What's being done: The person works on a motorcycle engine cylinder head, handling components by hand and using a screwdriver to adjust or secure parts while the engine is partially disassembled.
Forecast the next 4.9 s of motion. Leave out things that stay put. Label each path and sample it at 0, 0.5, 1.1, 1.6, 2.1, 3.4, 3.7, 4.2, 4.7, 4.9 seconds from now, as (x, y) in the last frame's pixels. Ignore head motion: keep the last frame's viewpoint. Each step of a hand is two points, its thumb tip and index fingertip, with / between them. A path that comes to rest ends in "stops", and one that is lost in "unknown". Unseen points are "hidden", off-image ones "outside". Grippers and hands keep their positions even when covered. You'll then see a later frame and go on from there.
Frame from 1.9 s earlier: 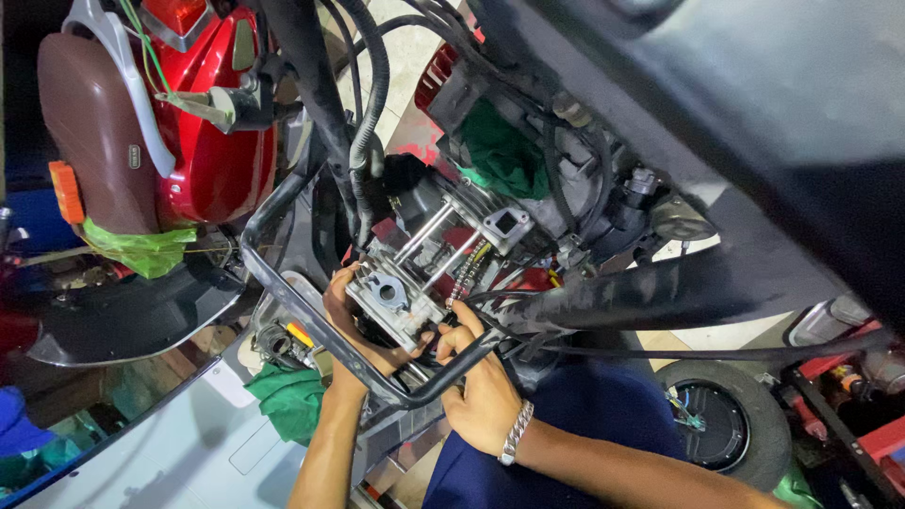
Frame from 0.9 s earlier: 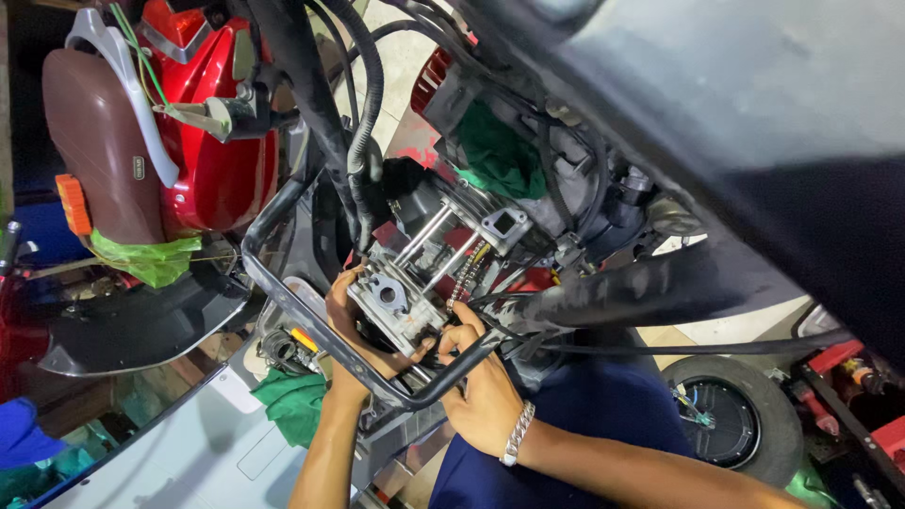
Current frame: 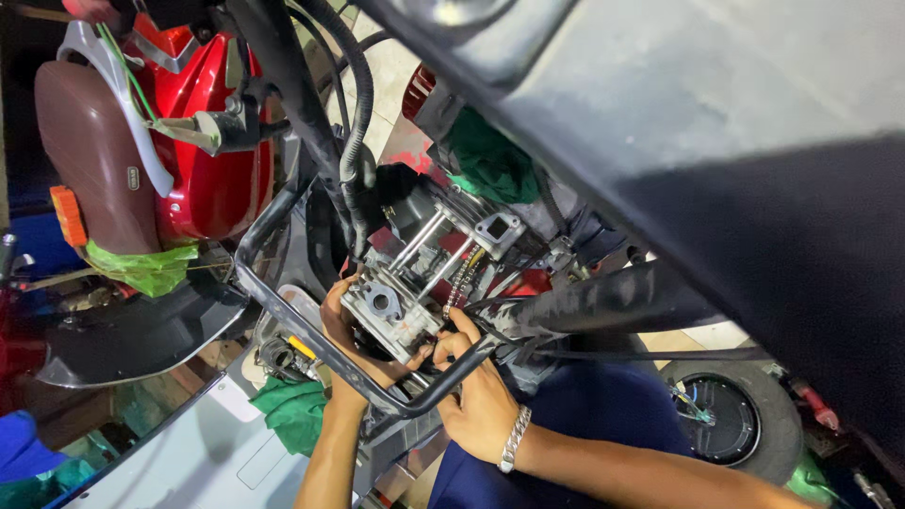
silver cylinder head: (389, 310) (391, 311) (390, 314) (383, 322) (382, 315) (370, 339) (360, 331) (374, 319) stops
metal timing chain: (460, 280) (462, 279) (463, 275) (470, 264) (470, 264) hidden hidden hidden hidden hidden
left hand: (429, 349)/(350, 282) (429, 348)/(343, 282) (434, 347)/(351, 284) (432, 349)/(350, 286) (430, 347)/(351, 283) (440, 357)/(364, 283) (425, 348)/(350, 299) (420, 333)/(418, 326) (424, 343)/(388, 326) (435, 341)/(395, 331)
right hand: (446, 389)/(441, 357) (447, 388)/(440, 358) (427, 390)/(438, 323) (465, 425)/(454, 341) (476, 499)/(454, 484) (375, 279)/(404, 279) (392, 309)/(400, 295) (372, 314)/(407, 283) (377, 302)/(414, 279) (376, 306)/(415, 287)

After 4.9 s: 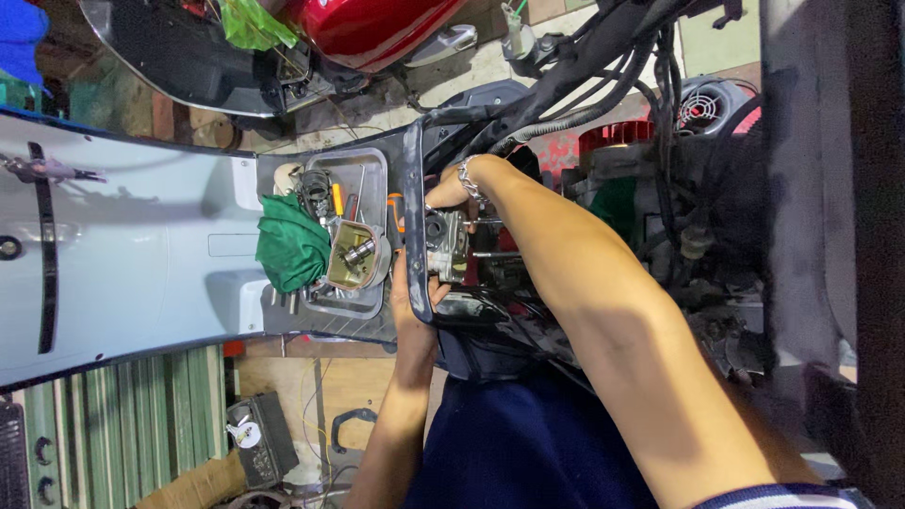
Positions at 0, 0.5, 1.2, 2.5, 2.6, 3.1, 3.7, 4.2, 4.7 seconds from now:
silver cylinder head: (447, 243) (447, 243) (452, 243) (471, 243) (470, 243) (466, 253) stops
thin hooked metal rod: hidden hidden hidden hidden hidden hidden hidden (382, 263) (426, 270)
left hand: (435, 279)/(413, 244) (430, 273)/(415, 241) (431, 268)/(440, 263) (470, 297)/(447, 245) (466, 296)/(448, 245) (410, 290)/(415, 266) (366, 185)/(344, 177) (368, 271)/(381, 259) (412, 281)/(421, 268)
right hand: (415, 215)/(446, 229) (419, 215)/(458, 222) (428, 226)/(452, 224) (449, 233)/(469, 234) (451, 232)/(461, 217) (484, 179)/(510, 177) (432, 333)/(454, 309) (452, 398)/(475, 349) (500, 372)/(509, 347)

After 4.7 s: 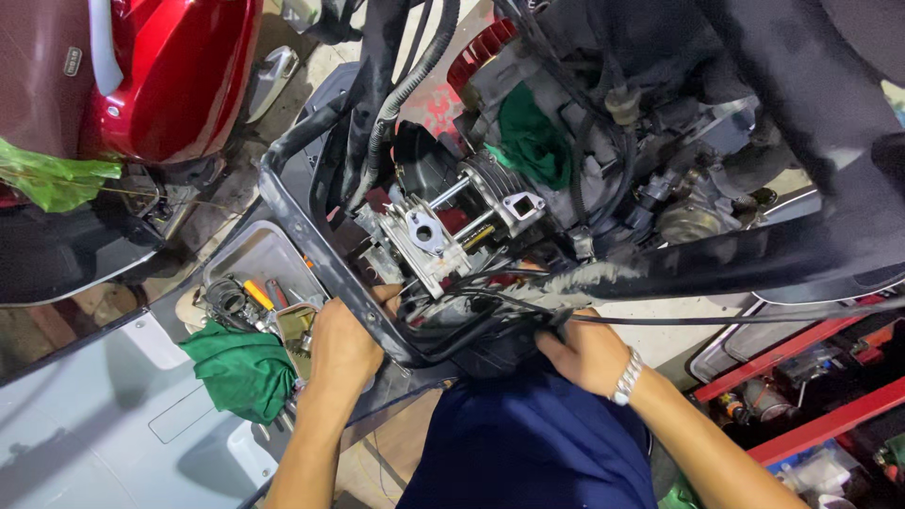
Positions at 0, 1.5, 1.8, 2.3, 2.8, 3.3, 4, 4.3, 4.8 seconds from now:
thin hooked metal rod: (402, 290) (409, 291) (408, 282) hidden hidden hidden hidden (389, 304) (381, 324)
left hand: (396, 309)/(395, 291) (407, 296)/(404, 286) (409, 287)/(406, 279) (408, 283)/(397, 290) (401, 280)/(402, 285) (407, 283)/(403, 288) (381, 354)/(378, 347) (381, 346)/(378, 341) (358, 347)/(360, 340)
right hand: (537, 331)/(528, 303) (505, 289)/(474, 262) (487, 293)/(456, 266) (491, 292)/(459, 275) (489, 277)/(461, 264) (515, 291)/(481, 262) (498, 253)/(488, 262) (478, 246)/(472, 254) (553, 233)/(539, 244)

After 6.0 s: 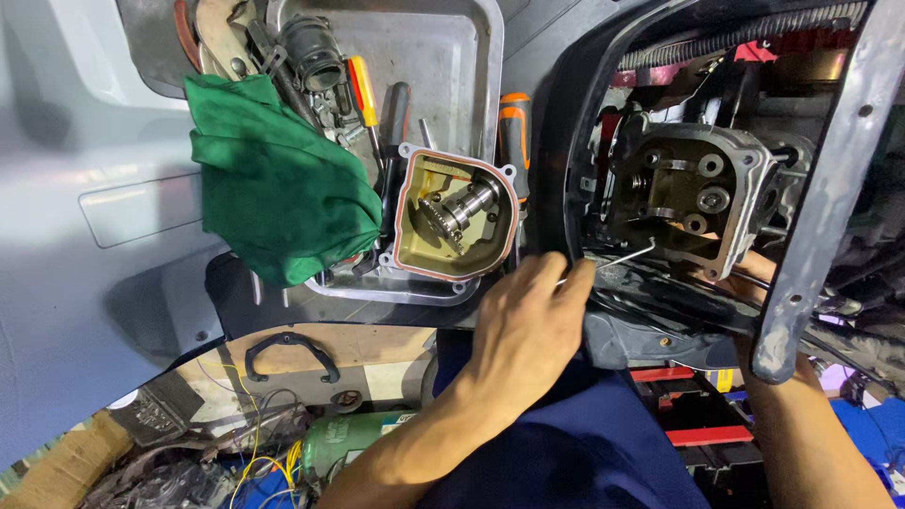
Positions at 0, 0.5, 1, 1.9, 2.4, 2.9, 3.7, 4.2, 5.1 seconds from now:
silver cylinder head: (700, 198) (700, 198) (700, 198) (700, 198) (700, 198) (700, 198) (700, 198) (700, 198) (678, 169)
thin hooked metal rod: (615, 260) (699, 240) (698, 239) (696, 237) (703, 237) (699, 243) (673, 239) hidden hidden
left hand: (575, 295)/(583, 264) (661, 235)/(648, 249) (670, 209)/(662, 216) (671, 213)/(660, 225) (660, 244)/(652, 251) (659, 233)/(653, 234) (638, 230)/(644, 226) (636, 248)/(636, 240) (646, 239)/(639, 243)
right hand: (749, 250)/(722, 243) (735, 238)/(709, 232) (732, 227)/(707, 221) (732, 215)/(708, 209) (730, 210)/(707, 203) (735, 215)/(712, 208) (734, 256)/(714, 227) outside (735, 213)/(724, 186)

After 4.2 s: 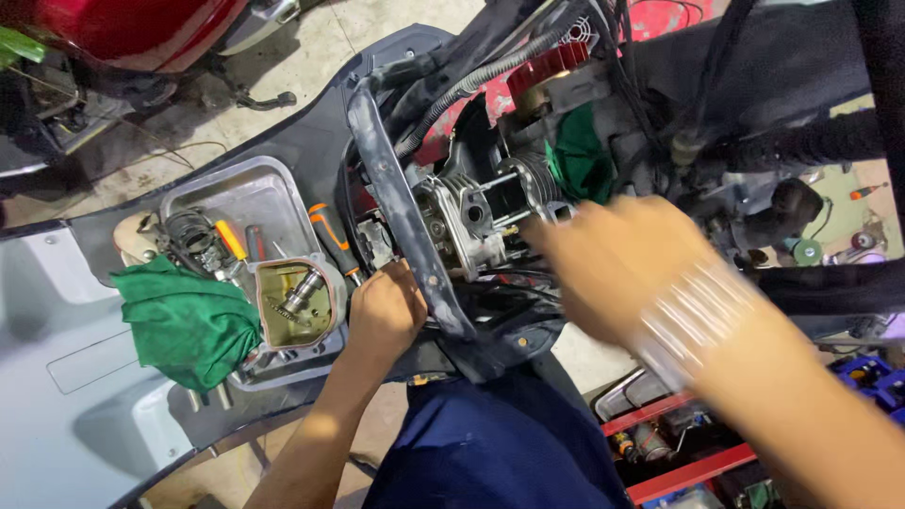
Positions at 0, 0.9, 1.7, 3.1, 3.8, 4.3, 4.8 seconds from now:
left hand: (416, 290)/(412, 284) (415, 281)/(409, 285) (419, 280)/(414, 282) (423, 288)/(421, 289) (425, 286)/(423, 291) (438, 277)/(433, 273) (396, 307)/(393, 304)
right hand: (590, 268)/(566, 243) (516, 240)/(501, 224) (505, 244)/(493, 229) (520, 234)/(512, 228) (522, 235)/(520, 227) (533, 249)/(512, 227) (515, 256)/(504, 228)

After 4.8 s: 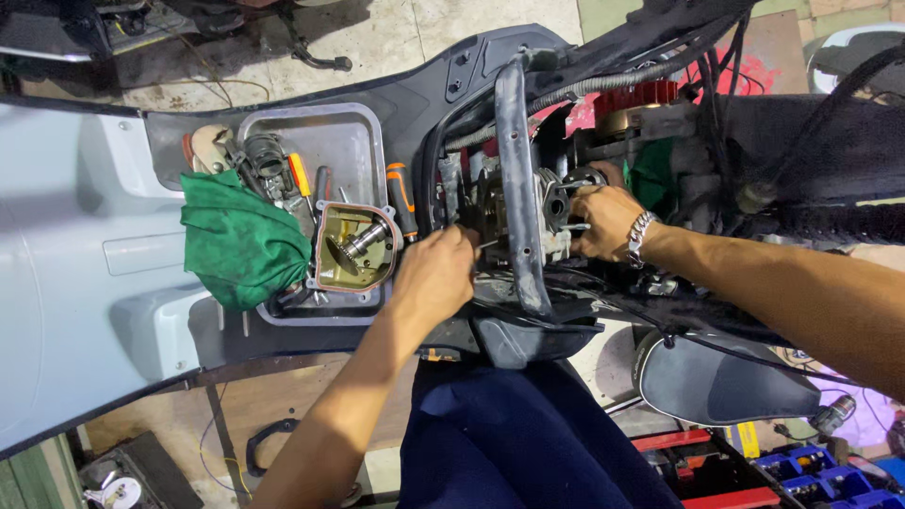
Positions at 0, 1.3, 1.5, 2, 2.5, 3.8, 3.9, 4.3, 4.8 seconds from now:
silver cylinder head: (529, 216) (577, 200) (590, 198) (587, 196) (585, 198) (583, 200) (582, 200) (572, 205) (586, 208)
left hand: (467, 259)/(466, 255) (488, 242)/(487, 245) (479, 256)/(477, 257) (477, 237)/(471, 244) (487, 247)/(484, 249) (491, 245)/(485, 249) (490, 245)/(484, 246) (479, 249)/(474, 246) (445, 259)/(443, 259)
right hand: (574, 247)/(570, 217) (620, 228)/(616, 212) (627, 226)/(629, 219) (614, 235)/(614, 226) (615, 233)/(609, 218) (609, 232)/(598, 211) (609, 233)/(597, 210) (605, 239)/(594, 215) (637, 243)/(643, 230)

